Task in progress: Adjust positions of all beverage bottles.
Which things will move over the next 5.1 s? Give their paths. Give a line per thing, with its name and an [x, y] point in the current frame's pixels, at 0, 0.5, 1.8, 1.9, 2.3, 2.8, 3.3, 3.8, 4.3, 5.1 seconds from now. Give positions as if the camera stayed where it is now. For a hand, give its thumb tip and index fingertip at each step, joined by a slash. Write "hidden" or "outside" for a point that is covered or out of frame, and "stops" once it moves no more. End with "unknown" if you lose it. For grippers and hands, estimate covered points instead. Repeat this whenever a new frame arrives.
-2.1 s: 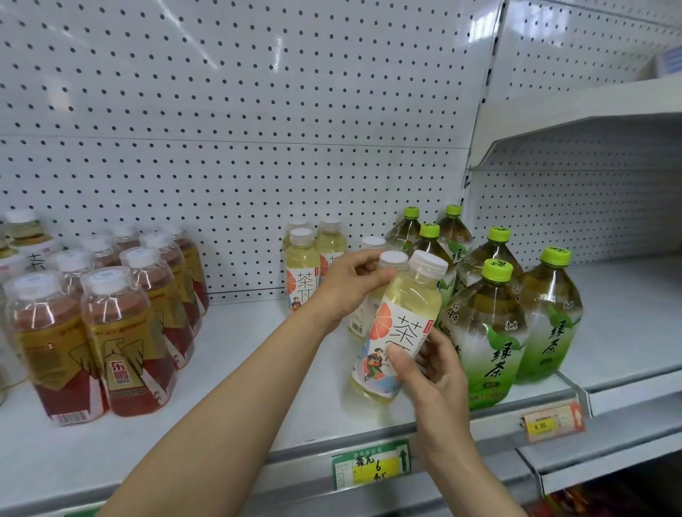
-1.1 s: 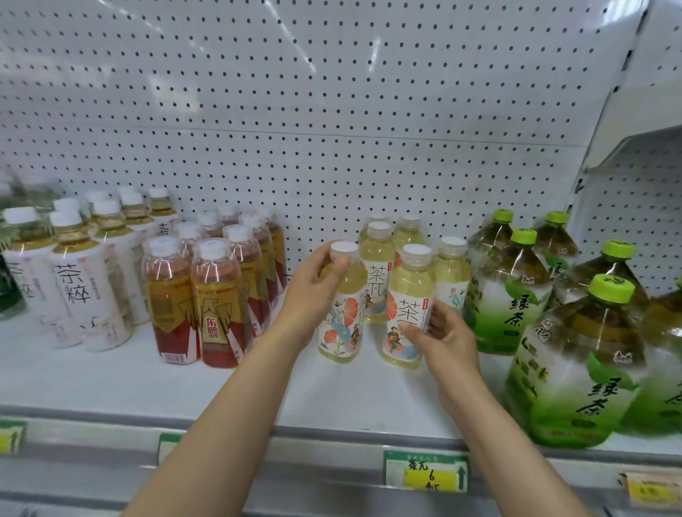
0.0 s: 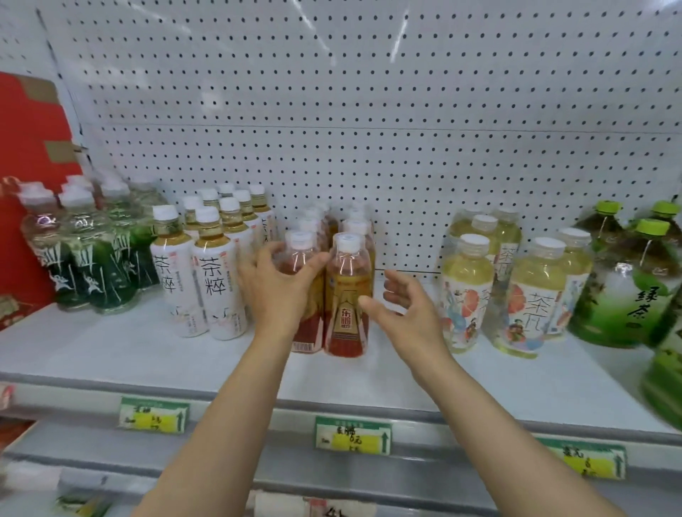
pale yellow grapefruit tea bottle: [532, 298] [532, 298] [532, 298] [532, 298] [532, 298] [531, 299] [498, 303] [467, 300] [465, 298] [525, 294]
pale yellow grapefruit tea bottle: [465, 293] [465, 293] [465, 293] [465, 293] [465, 293] [459, 293] [443, 246] [443, 246] [443, 246] [434, 279]
pale yellow grapefruit tea bottle: [569, 279] [569, 279] [569, 279] [569, 279] [569, 279] [569, 279] [569, 279] [558, 282] [516, 266] [523, 264]
left hand: [328, 251]/[283, 241] [282, 255]/[288, 246] [315, 289]/[287, 252] [315, 277]/[274, 244] [464, 277]/[421, 226] [498, 281]/[445, 250] [512, 268]/[472, 221] [482, 274]/[463, 236] [484, 278]/[464, 238] [441, 285]/[417, 249]
right hand: [360, 298]/[383, 271] [348, 301]/[367, 278] [349, 300]/[364, 277] [357, 295]/[375, 274] [518, 278]/[561, 264] [519, 306]/[542, 286] [490, 314]/[508, 285] [544, 290]/[591, 260] [496, 273]/[529, 253] [525, 297]/[524, 289]

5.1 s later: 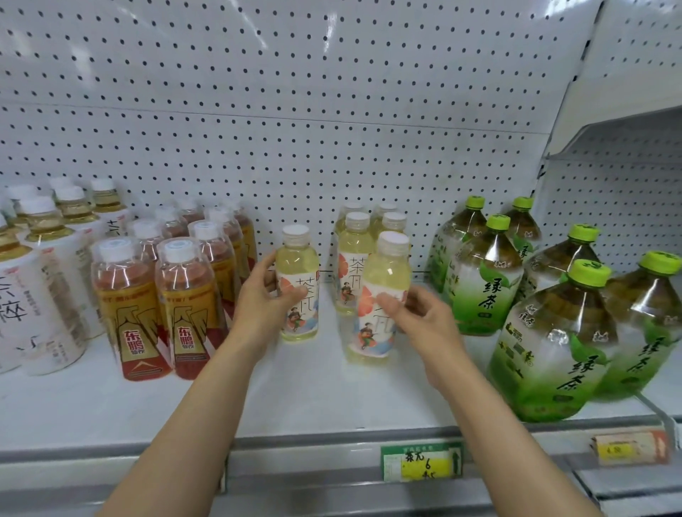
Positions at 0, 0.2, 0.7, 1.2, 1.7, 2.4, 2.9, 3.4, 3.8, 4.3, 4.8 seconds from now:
pale yellow grapefruit tea bottle: [380, 296] [429, 291] [425, 303] [430, 303] [436, 299] [436, 300] [437, 301] [436, 300] [427, 298] [403, 281] [406, 282]
pale yellow grapefruit tea bottle: [297, 284] [343, 290] [363, 282] [359, 280] [331, 279] [331, 279] [331, 279] [323, 277] [350, 283] [364, 281] [365, 281]
pale yellow grapefruit tea bottle: [393, 226] [393, 226] [393, 226] [393, 226] [393, 226] [392, 267] [386, 265] [388, 226] stops
left hand: [306, 289]/[284, 251] [346, 295]/[329, 262] [371, 288]/[348, 250] [363, 287]/[344, 250] [338, 252]/[300, 207] [403, 230]/[407, 216] [394, 224]/[403, 196] [321, 294]/[306, 263] [352, 299]/[337, 271] [367, 297]/[347, 266] [371, 293]/[347, 266]
right hand: [377, 300]/[385, 289] [428, 294]/[431, 280] [427, 305]/[428, 293] [427, 304]/[432, 293] [431, 299]/[441, 284] [430, 299]/[445, 281] [429, 299]/[444, 281] [431, 298]/[439, 282] [425, 297]/[440, 280] [405, 280]/[406, 267] [408, 276]/[414, 270]

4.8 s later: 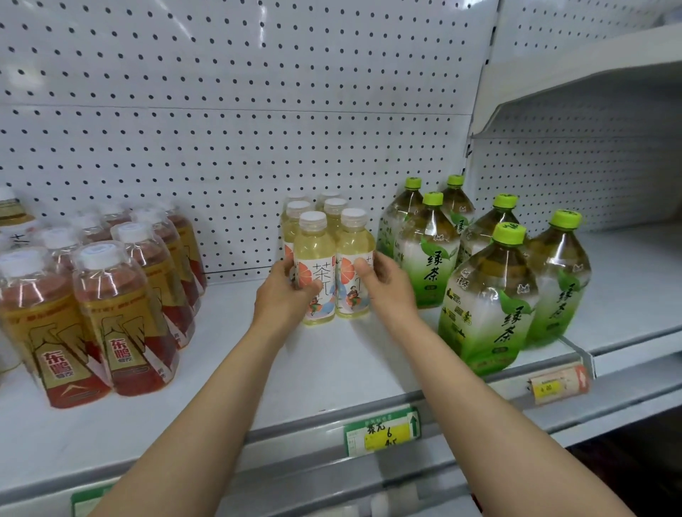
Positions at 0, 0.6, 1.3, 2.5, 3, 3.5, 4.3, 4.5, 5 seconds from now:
pale yellow grapefruit tea bottle: [314, 269] [338, 239] stops
large green tea bottle: [490, 301] [497, 302] [387, 296] [387, 296] [387, 296] [387, 296] [387, 296] [384, 296] [441, 276]
large green tea bottle: [554, 279] [554, 279] [562, 274] [575, 255] [567, 258] [568, 257] [512, 253] stops
large green tea bottle: [487, 235] [487, 235] [487, 235] [487, 235] [493, 243] [481, 237] [480, 211] stops
left hand: [321, 279]/[295, 256] [521, 305]/[468, 251] [443, 252]/[387, 195] [495, 219]/[438, 179] [509, 247]/[496, 184] [495, 240]/[483, 181] [432, 255]/[349, 203] [399, 318]/[350, 262] [447, 304]/[408, 255]
right hand: [355, 258]/[361, 252] [557, 219]/[581, 196] [535, 256]/[553, 217] [555, 245]/[564, 215] [571, 273]/[566, 239] [576, 274]/[570, 238] [516, 267]/[510, 230] [504, 269]/[508, 230] [515, 267]/[506, 233]

